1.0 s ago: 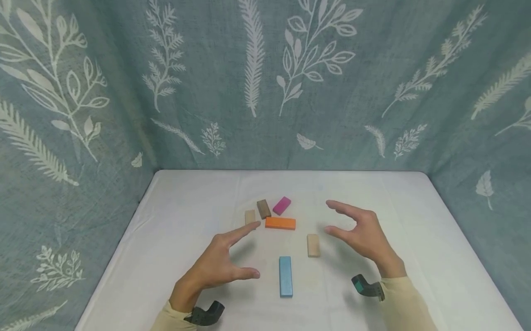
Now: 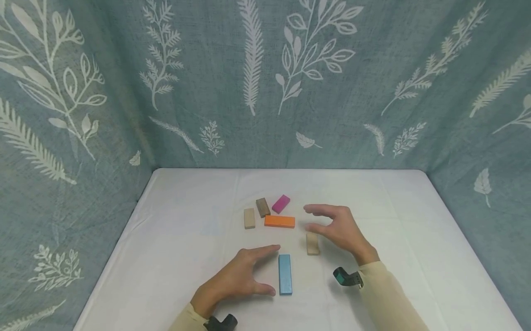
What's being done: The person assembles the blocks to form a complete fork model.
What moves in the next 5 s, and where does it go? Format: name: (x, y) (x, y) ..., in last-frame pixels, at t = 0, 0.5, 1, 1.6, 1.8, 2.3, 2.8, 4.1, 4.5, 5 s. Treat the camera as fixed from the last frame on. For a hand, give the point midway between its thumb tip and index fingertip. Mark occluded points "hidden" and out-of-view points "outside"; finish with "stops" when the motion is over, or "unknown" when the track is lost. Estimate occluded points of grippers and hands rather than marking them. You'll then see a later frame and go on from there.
long blue block: (285, 274) (285, 274) (285, 275) (285, 274) (285, 271) (280, 265) (278, 263) (278, 259) (278, 256) (279, 254)
right hand: (294, 217) (287, 217) (282, 219) (280, 220) (281, 220) (281, 222) (280, 225) stops

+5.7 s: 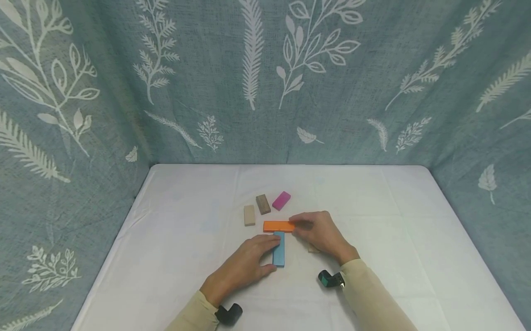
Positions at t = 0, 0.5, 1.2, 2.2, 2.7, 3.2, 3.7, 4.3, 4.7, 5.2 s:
short light wooden block: (313, 249) (313, 249) (313, 249) (313, 249) (313, 241) (313, 241) (312, 241) (312, 244) (306, 255) (296, 270)
right hand: (280, 225) (280, 225) (286, 223) (306, 234) (303, 237) (305, 238) (304, 238) (304, 241) (299, 251) (289, 265)

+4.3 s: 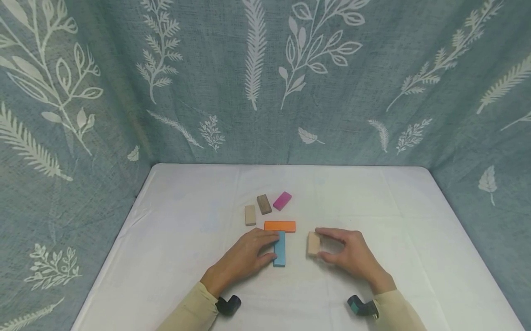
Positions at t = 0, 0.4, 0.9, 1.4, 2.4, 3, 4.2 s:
short light wooden block: (314, 244) (308, 254) (299, 269) (288, 279) (281, 285) (280, 286) (279, 280)
right hand: (305, 241) (300, 252) (290, 265) (280, 274) (273, 283) (271, 286) (270, 279)

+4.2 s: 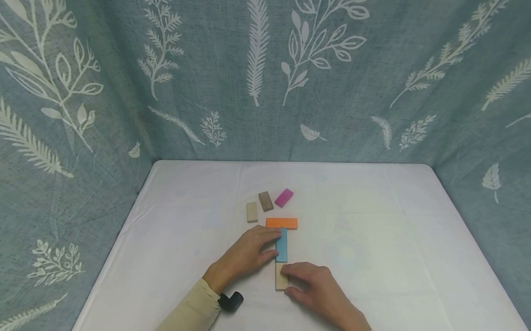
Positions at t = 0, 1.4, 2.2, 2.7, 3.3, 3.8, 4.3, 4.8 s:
left hand: (269, 240) (270, 241) (272, 253) stops
right hand: (272, 277) (272, 276) (292, 248) (298, 220) (291, 198) (283, 193) (277, 194) (274, 195)

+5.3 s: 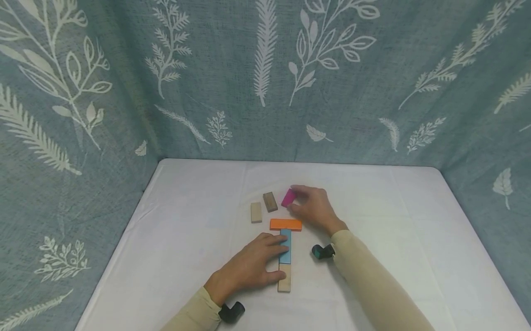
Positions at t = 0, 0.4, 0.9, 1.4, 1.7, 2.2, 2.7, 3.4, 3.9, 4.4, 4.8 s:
short magenta block: (289, 198) (294, 200) (299, 206) (299, 208) (299, 208) (299, 209) hidden hidden (298, 210) stops
right hand: (279, 196) (284, 197) (289, 204) stops

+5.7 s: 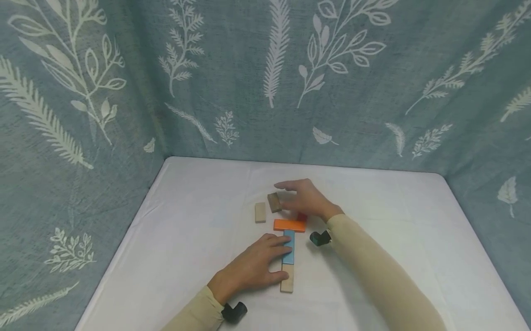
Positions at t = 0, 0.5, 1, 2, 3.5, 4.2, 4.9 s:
short dark brown block: (275, 202) (274, 202) (275, 202) (289, 203) (290, 208) stops
right hand: (267, 195) (263, 199) (265, 199) (278, 201) stops

